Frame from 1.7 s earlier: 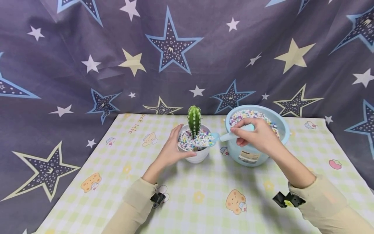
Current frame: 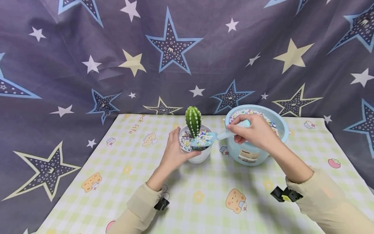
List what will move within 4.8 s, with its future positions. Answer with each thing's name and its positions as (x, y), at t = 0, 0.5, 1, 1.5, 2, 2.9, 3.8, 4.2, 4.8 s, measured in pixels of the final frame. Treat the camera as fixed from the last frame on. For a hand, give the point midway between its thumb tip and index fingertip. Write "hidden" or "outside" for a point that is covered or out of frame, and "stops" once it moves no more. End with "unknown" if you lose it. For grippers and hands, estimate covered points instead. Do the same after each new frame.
light blue plastic scoop: (221, 136) (219, 134) (215, 133) (213, 132) (217, 130) (241, 125) (296, 118) (283, 123) (283, 132)
right hand: (223, 128) (219, 126) (212, 123) (209, 119) (215, 118) (246, 116) (296, 105) (278, 110) (284, 123)

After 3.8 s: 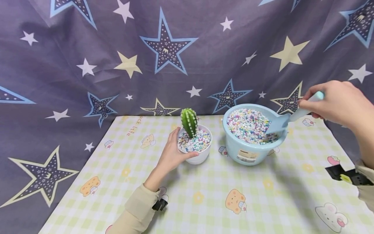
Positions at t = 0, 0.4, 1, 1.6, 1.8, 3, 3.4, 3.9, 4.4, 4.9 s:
light blue plastic scoop: (293, 116) (280, 122) (281, 131) (282, 132) (282, 132) (280, 126) (268, 127) (251, 133) (236, 138) (231, 139)
right hand: (293, 103) (275, 108) (281, 122) (287, 126) (289, 127) (289, 123) (277, 123) (260, 129) (245, 134) (239, 134)

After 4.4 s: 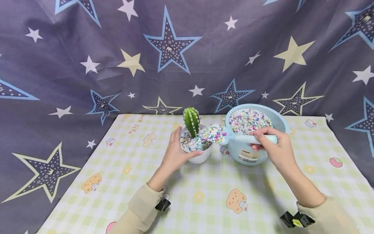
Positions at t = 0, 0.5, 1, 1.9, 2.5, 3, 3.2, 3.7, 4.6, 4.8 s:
light blue plastic scoop: (238, 138) (233, 139) (227, 138) (225, 136) (224, 135) (224, 135) (224, 134) stops
right hand: (248, 133) (241, 134) (235, 132) (231, 129) (229, 127) (229, 126) (229, 125) (229, 124) stops

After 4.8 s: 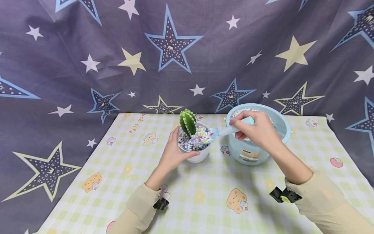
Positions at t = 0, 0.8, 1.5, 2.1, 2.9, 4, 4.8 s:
light blue plastic scoop: (223, 132) (221, 131) (221, 131) (220, 130) (215, 128) (233, 123) (289, 120)
right hand: (227, 122) (224, 121) (223, 122) (221, 120) (212, 115) (235, 111) (288, 105)

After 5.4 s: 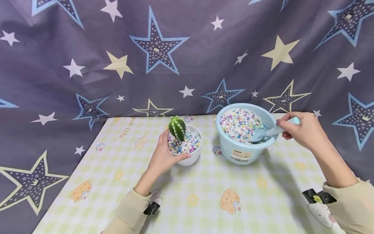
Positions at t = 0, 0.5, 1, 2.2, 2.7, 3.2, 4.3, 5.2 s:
light blue plastic scoop: (274, 131) (274, 133) (269, 134) (274, 128) (272, 127) (259, 129) (226, 139) (217, 142)
right hand: (273, 123) (274, 124) (272, 126) (285, 126) (281, 123) (269, 126) (236, 134) (225, 135)

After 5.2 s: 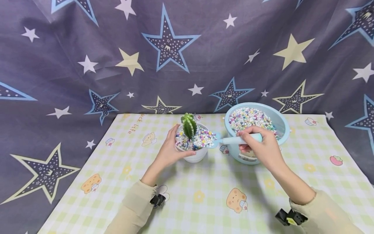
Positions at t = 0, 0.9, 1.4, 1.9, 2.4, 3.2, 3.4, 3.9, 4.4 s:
light blue plastic scoop: (226, 140) (224, 138) (224, 136) (224, 135) (223, 136) (221, 137) stops
right hand: (234, 134) (231, 131) (230, 127) (229, 126) (228, 126) (226, 127) (224, 128) (220, 125) (218, 127)

